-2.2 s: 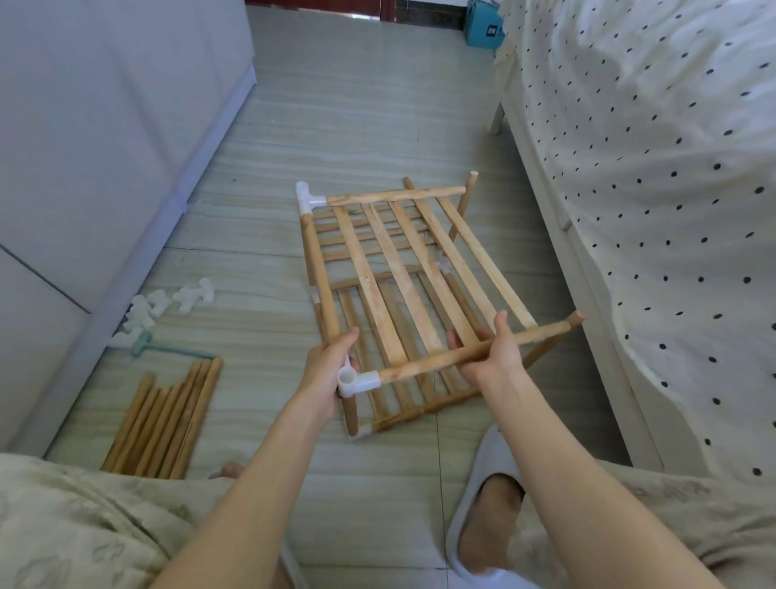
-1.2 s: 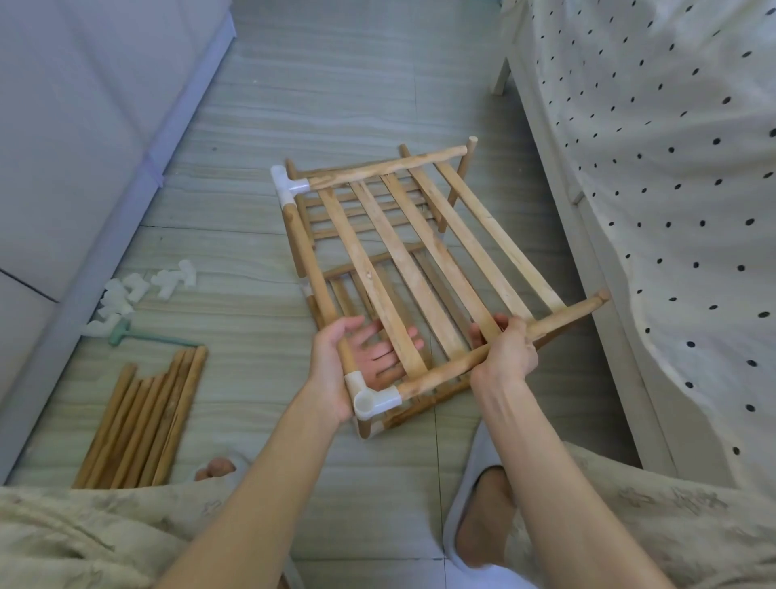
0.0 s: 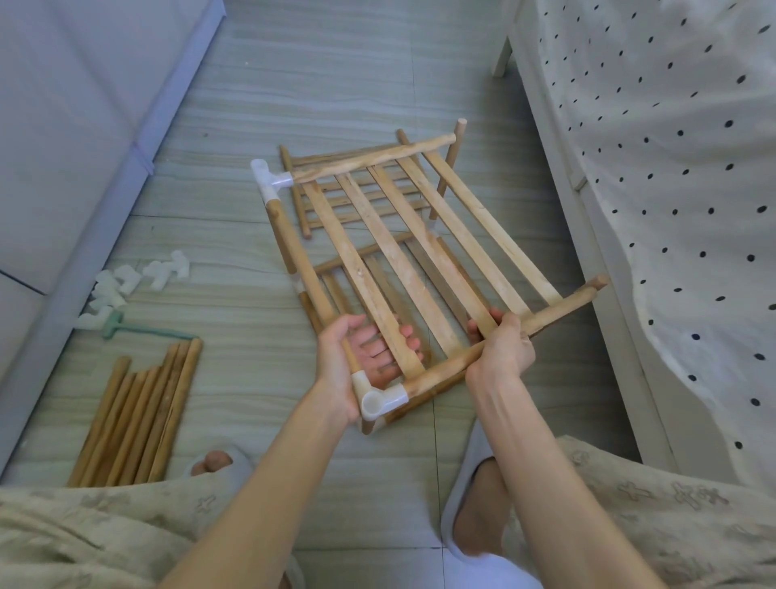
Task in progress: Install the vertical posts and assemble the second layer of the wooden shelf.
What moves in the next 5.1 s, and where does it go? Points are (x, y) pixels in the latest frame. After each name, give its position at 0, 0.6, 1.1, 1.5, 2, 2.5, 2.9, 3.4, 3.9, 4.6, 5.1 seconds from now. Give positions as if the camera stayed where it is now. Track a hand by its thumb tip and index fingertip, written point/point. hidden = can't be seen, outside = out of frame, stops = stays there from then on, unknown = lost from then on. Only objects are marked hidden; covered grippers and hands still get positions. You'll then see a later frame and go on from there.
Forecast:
wooden slatted shelf frame: (403, 267) (404, 273) (397, 270) (401, 289) (394, 275) (398, 274) (404, 282) (368, 282) (335, 269) (324, 251) (327, 240)
left hand: (370, 319)/(404, 324) (347, 294)/(385, 305) (286, 206)/(337, 232) (302, 183)/(335, 200) (314, 181)/(337, 195) (303, 223)/(309, 233) (315, 320)/(317, 325) (213, 287)/(202, 260) (292, 308)/(267, 269) (314, 330)/(309, 334) (317, 361)/(301, 333)
right hand: (502, 315)/(491, 312) (503, 306)/(494, 317) (492, 249)/(507, 286) (338, 137)/(337, 137) (323, 154)/(329, 171) (461, 221)/(464, 222) (555, 295)/(575, 308) (477, 328)/(493, 340) (407, 380)/(401, 377) (301, 372)/(300, 368) (376, 305)/(366, 306)

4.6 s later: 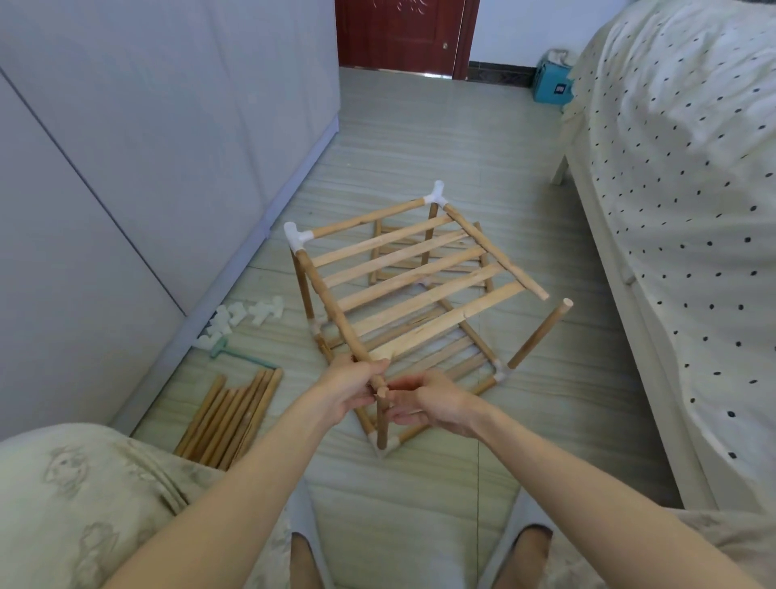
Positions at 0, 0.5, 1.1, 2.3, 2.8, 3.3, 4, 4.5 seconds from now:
wooden slatted shelf frame: (406, 304) (408, 296) (411, 296) (403, 289) (405, 287) (405, 288) (417, 288) (417, 288)
left hand: (391, 363)/(385, 367) (390, 389)/(380, 365) (339, 363)/(353, 339) (316, 332)/(325, 326) (305, 327)/(309, 319) (300, 331)/(307, 330) (270, 261)/(281, 260) (249, 378)/(251, 372)
right hand: (379, 393)/(375, 393) (441, 352)/(432, 354) (530, 314)/(542, 308) (523, 312)/(514, 315) (520, 319)/(508, 327) (529, 304)/(521, 326) (335, 258)/(341, 251) (286, 266)/(289, 257)

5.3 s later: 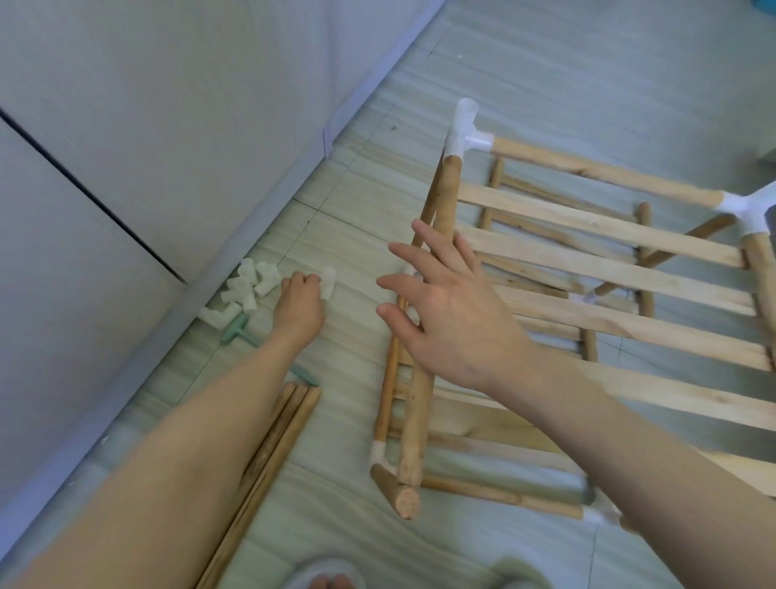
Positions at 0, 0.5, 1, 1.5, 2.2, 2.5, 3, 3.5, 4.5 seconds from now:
wooden slatted shelf frame: (594, 334) (594, 334) (594, 334) (594, 334) (581, 351) (594, 352) (607, 356) (607, 355) (598, 355)
white plastic corner connector: (303, 282) (330, 316) hidden outside (455, 535) (433, 554) (443, 549) (431, 529) (429, 541)
right hand: (377, 298)/(372, 272) (453, 348)/(430, 309) unknown

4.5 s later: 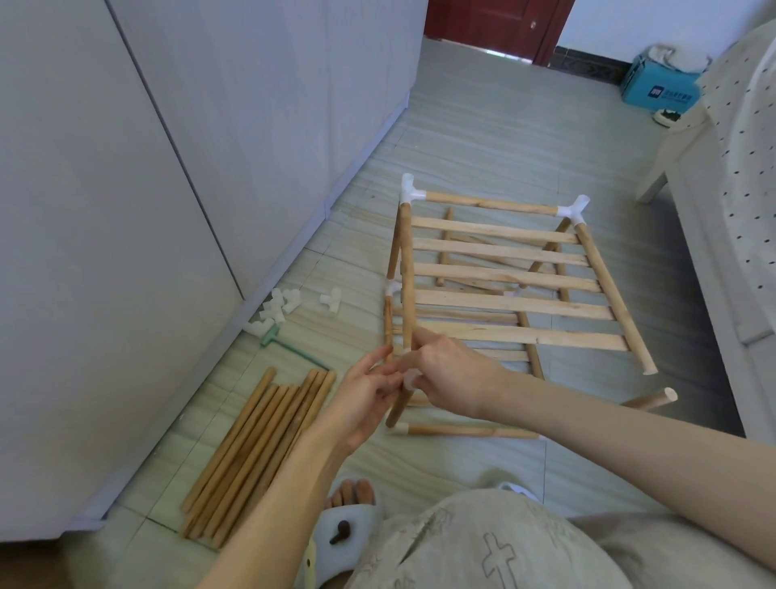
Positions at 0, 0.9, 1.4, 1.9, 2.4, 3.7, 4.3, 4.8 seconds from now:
round wooden rod: (264, 452) hidden hidden hidden hidden (285, 427) (343, 333) (516, 218)
left hand: (394, 384)/(393, 347) (406, 277)/(419, 286) (401, 277)/(412, 291) (406, 283)/(419, 297) (412, 264)/(430, 289) (314, 422)/(305, 416) (347, 303)/(346, 297) (494, 206)/(489, 198)
right hand: (410, 370)/(394, 369) (398, 395)/(426, 308) (390, 391)/(409, 328) (393, 386)/(417, 339) (390, 382)/(413, 331) (393, 310)/(383, 285) (457, 281)/(445, 270) (511, 283)/(502, 266)

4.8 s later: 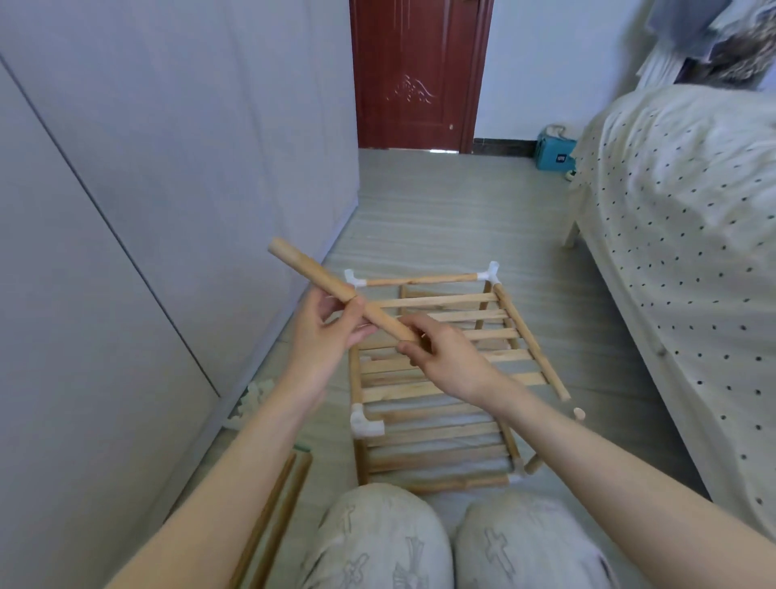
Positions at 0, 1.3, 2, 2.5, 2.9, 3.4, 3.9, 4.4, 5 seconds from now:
white plastic corner connector: (363, 423) (357, 425) (358, 425) (355, 418) (346, 406) stops
white plastic corner connector: (303, 382) (303, 382) (303, 382) (303, 382) (303, 382) (303, 382) (309, 372) (425, 326) (604, 428)
round wooden rod: (361, 304) (473, 434) (468, 437) (467, 438) (440, 451) (440, 451) (440, 451) (440, 451) (448, 430)
left hand: (360, 295)/(357, 290) (350, 411)/(347, 399) (347, 414)/(341, 398) (346, 407)/(342, 395) (310, 426)/(311, 415) (296, 393)/(297, 364) (308, 369)/(304, 364) (416, 312)/(422, 318) (541, 439)/(540, 416)
right hand: (395, 343)/(390, 331) (467, 429)/(478, 437) (442, 434)/(461, 440) (436, 428)/(451, 447) (365, 360)/(364, 357) (324, 346)/(326, 343) (330, 341)/(329, 342) (428, 332)/(423, 310) (602, 428)/(614, 425)

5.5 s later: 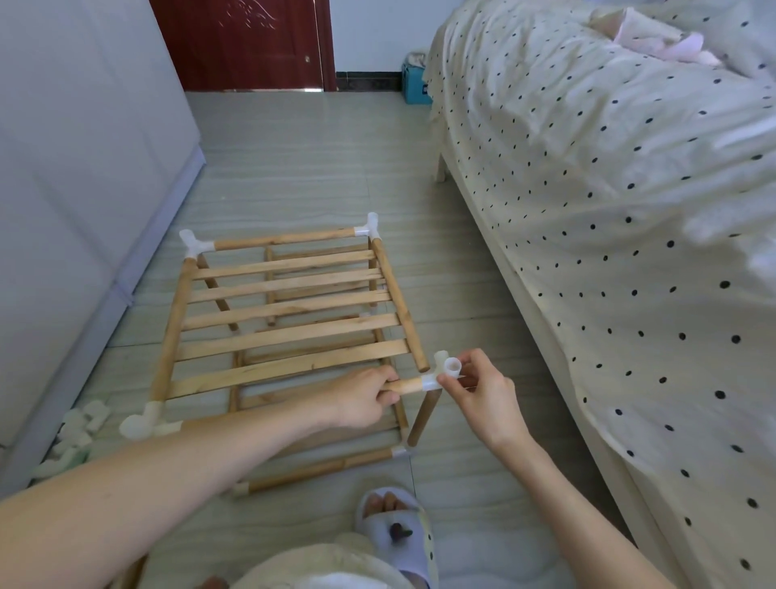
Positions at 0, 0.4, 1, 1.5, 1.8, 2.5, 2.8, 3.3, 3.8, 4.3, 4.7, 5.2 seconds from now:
wooden slatted shelf frame: (297, 340) (293, 342) (291, 345) (288, 347) (288, 346) (287, 346) (288, 345) (286, 347) (283, 334) (281, 334) (281, 333) (272, 334)
white plastic corner connector: (441, 370) (427, 377) (422, 386) (420, 394) (419, 398) (417, 402) (419, 411) (413, 416) (399, 400) (402, 402) (401, 400) (387, 400)
round wooden rod: (303, 406) (290, 409) (283, 413) (282, 417) (280, 417) (277, 419) (278, 424) (273, 432) (262, 411) (261, 411) (263, 409) (255, 407)
left hand: (400, 389)/(400, 389) (414, 396)/(416, 376) (407, 393)/(404, 395) (406, 400)/(408, 399) (404, 403)/(403, 404) (403, 406)/(405, 399) (402, 413)/(404, 412) (395, 417)/(393, 418) (383, 401)/(385, 394) (388, 400)/(384, 403) (383, 397)/(384, 393) (370, 396)/(370, 397)
right hand: (438, 374)/(450, 369) (433, 384)/(434, 374) (426, 413)/(421, 397) (422, 417)/(414, 398) (420, 420)/(413, 399) (420, 349)/(412, 377) (394, 364)/(384, 397) (397, 361)/(386, 407) (425, 378)/(408, 405) (404, 384)/(395, 401) (389, 404)/(395, 382) (382, 408)/(388, 396)

